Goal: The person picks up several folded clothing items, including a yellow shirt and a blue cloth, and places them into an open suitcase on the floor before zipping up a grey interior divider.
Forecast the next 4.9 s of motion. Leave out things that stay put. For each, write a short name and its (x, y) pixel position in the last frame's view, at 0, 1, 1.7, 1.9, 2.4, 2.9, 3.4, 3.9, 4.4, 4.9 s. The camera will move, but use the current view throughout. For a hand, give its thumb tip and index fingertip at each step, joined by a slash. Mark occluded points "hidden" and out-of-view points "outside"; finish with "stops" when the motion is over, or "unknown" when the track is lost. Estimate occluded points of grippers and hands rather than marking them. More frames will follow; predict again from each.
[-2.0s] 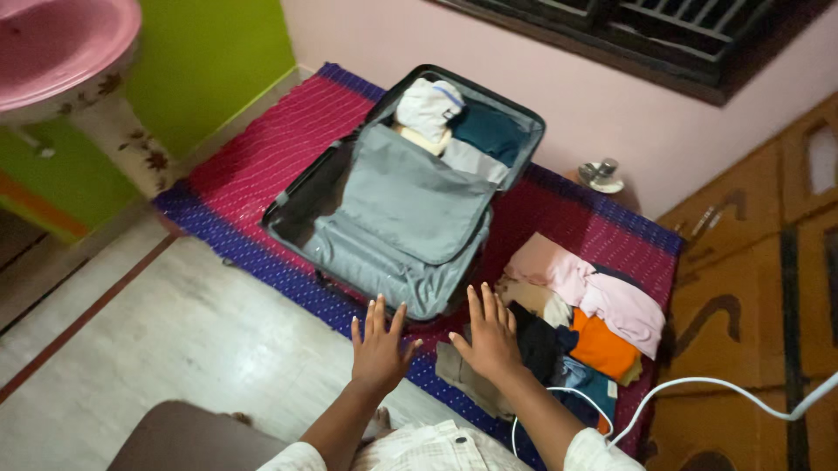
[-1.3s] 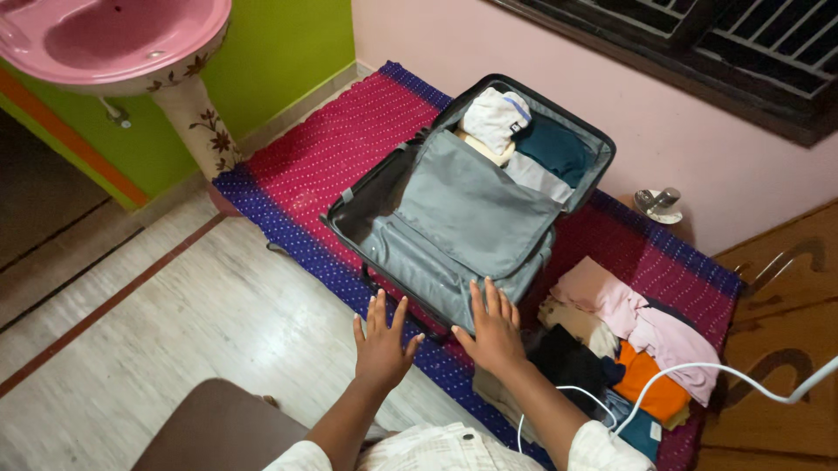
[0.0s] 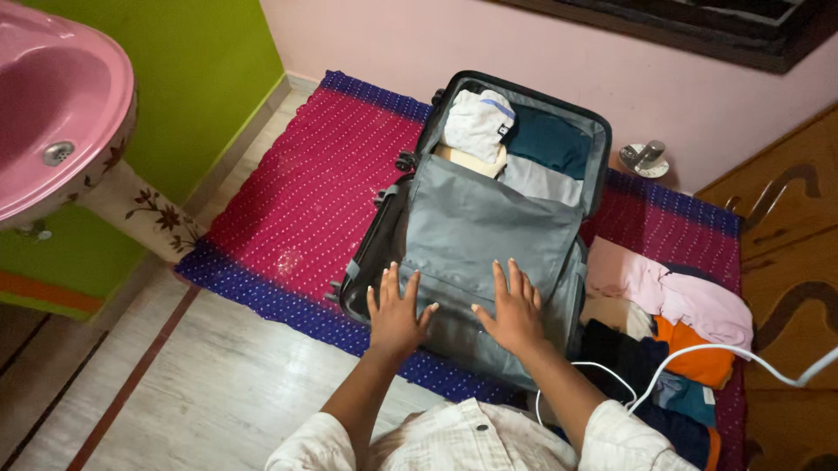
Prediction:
white patterned shirt with blue stripe: (478, 124) (478, 124) (478, 124) (478, 124) (493, 121) (490, 122) (491, 131) (493, 130) (505, 133) (505, 154)
left hand: (434, 307)/(414, 272) (454, 214)/(443, 184) (476, 140)/(465, 124) (483, 134)/(469, 116) (483, 136)/(463, 113) (485, 137)/(470, 117) (487, 129)/(465, 120) (485, 128)/(481, 118) (492, 132)/(496, 121) (491, 149)/(480, 141)
right hand: (476, 308)/(498, 262) (502, 239)/(544, 212) (499, 175)/(532, 159) (496, 159)/(527, 143) (494, 152)/(525, 148) (492, 148)/(508, 139) (500, 147)/(520, 138) (499, 142)/(516, 133) (515, 146)/(519, 140) (517, 167)/(522, 162)

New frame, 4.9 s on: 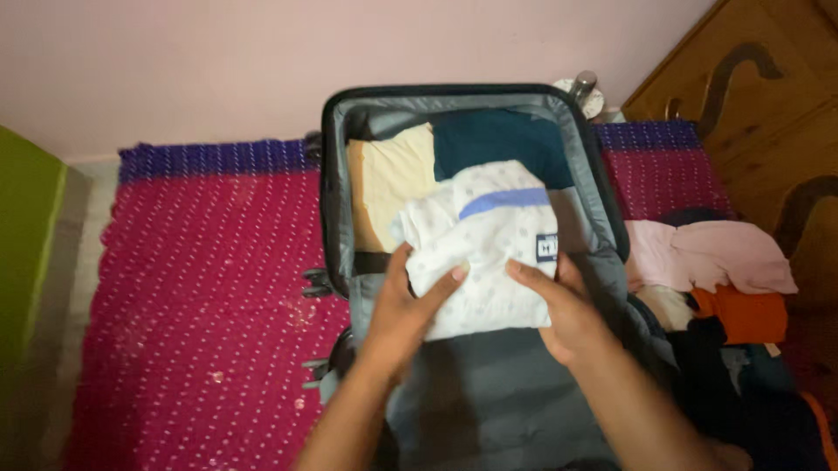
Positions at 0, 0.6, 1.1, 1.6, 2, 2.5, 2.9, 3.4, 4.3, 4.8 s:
white patterned shirt with blue stripe: (481, 249) (518, 367) outside outside outside outside outside outside outside outside
left hand: (463, 270)/(425, 237) (475, 398)/(448, 344) outside/(536, 448) outside outside outside outside outside outside outside
right hand: (514, 267)/(509, 240) (554, 388)/(560, 343) outside/(673, 460) outside outside outside outside outside outside outside

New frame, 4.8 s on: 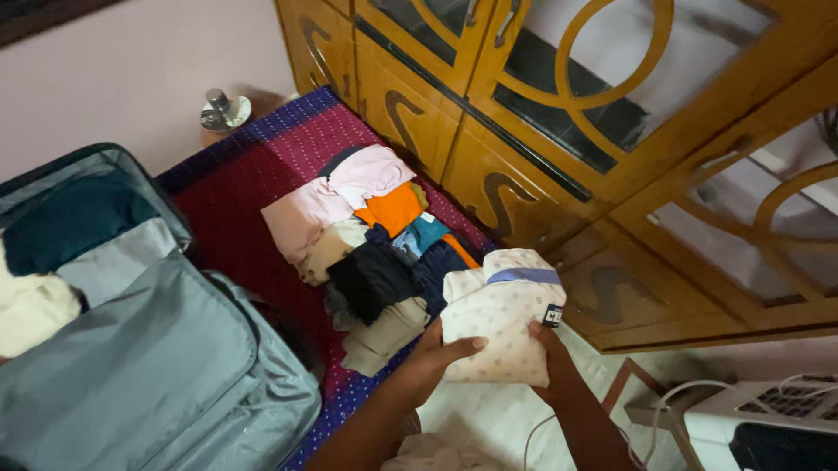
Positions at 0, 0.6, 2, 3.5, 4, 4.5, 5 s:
white patterned shirt with blue stripe: (501, 317) (484, 260) (418, 229) (409, 231) (408, 230) (409, 243) (409, 243)
left hand: (481, 341)/(482, 310) (467, 265)/(458, 245) (410, 235)/(389, 231) (420, 246)/(404, 217) (419, 248)/(403, 218) (416, 240)/(392, 220) (405, 241)/(378, 219)
right hand: (533, 326)/(512, 317) (505, 253)/(510, 237) (430, 216)/(425, 203) (420, 238)/(409, 212) (417, 237)/(408, 212) (413, 230)/(408, 203) (411, 229)/(407, 193)

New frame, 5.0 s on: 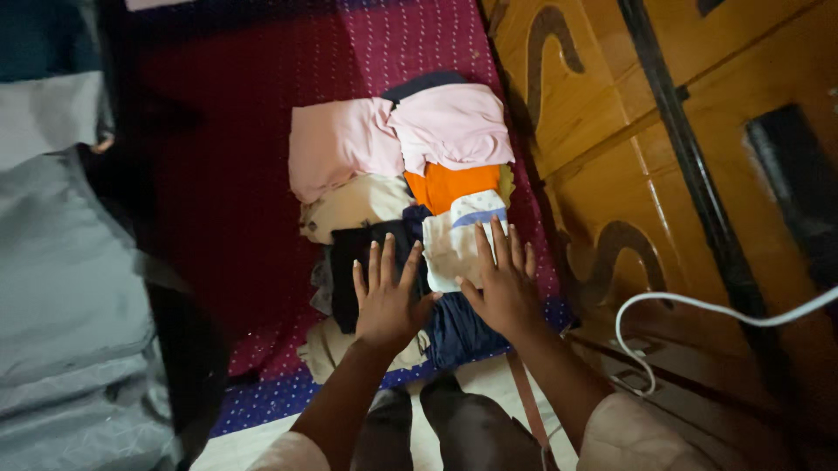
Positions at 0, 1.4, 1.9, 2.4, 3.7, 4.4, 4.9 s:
left hand: (438, 296)/(415, 243) (284, 443)/(196, 387) outside outside outside outside outside
right hand: (459, 280)/(482, 225) (338, 404)/(347, 304) outside/(158, 396) outside outside outside outside

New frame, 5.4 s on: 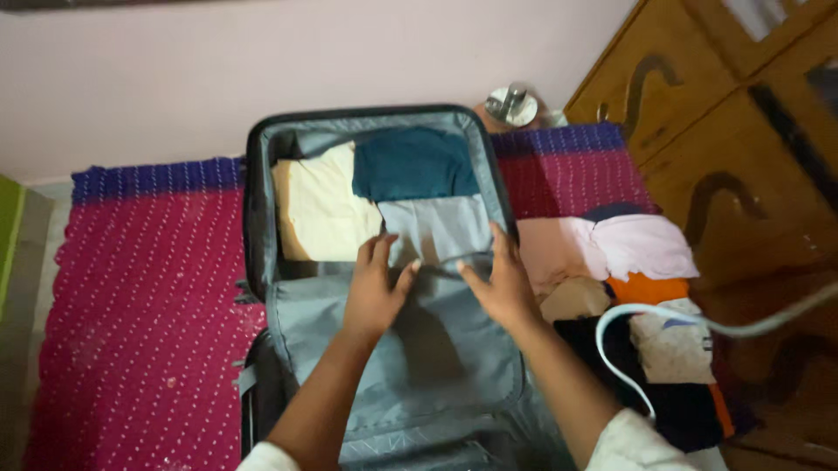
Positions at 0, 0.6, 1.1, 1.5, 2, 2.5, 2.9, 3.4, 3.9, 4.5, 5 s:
folded light grey garment: (436, 228) (440, 221) (437, 217) (429, 217) (431, 216) (436, 216) (436, 201) (427, 188) (427, 189) (445, 209) (466, 290)
left hand: (414, 264)/(394, 235) (425, 228)/(390, 199) (433, 228)/(387, 213) (431, 231)/(399, 226) (431, 230)/(397, 212) (429, 228)/(405, 207) (438, 232)/(399, 191) (410, 207)/(385, 182) (407, 208)/(387, 181) (420, 237)/(394, 195) (427, 332)/(402, 279)
right hand: (461, 265)/(495, 221) (447, 224)/(488, 195) (440, 218)/(490, 203) (438, 219)/(473, 197) (435, 222)/(474, 204) (441, 215)/(471, 200) (452, 203)/(472, 186) (463, 192)/(485, 191) (462, 198)/(453, 190) (485, 226)/(470, 213) (510, 311)/(496, 285)

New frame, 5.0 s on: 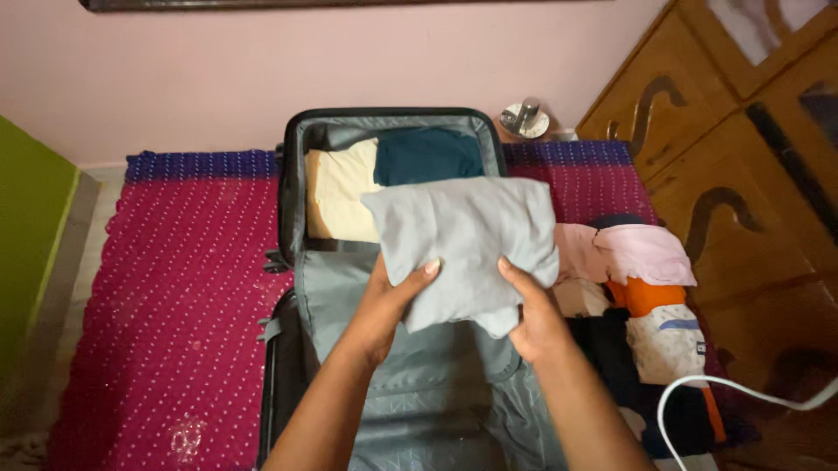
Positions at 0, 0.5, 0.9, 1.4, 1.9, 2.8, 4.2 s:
folded light grey garment: (469, 251) (488, 330) (534, 392) (625, 443) (635, 443) outside outside
left hand: (434, 266)/(415, 233) (441, 342)/(448, 312) (510, 429)/(498, 388) outside/(590, 445) outside/(561, 408) outside/(575, 427) outside/(821, 469)
right hand: (505, 265)/(495, 249) (532, 346)/(521, 323) (592, 404)/(567, 377) (689, 458)/(643, 418) (701, 458)/(655, 419) outside outside

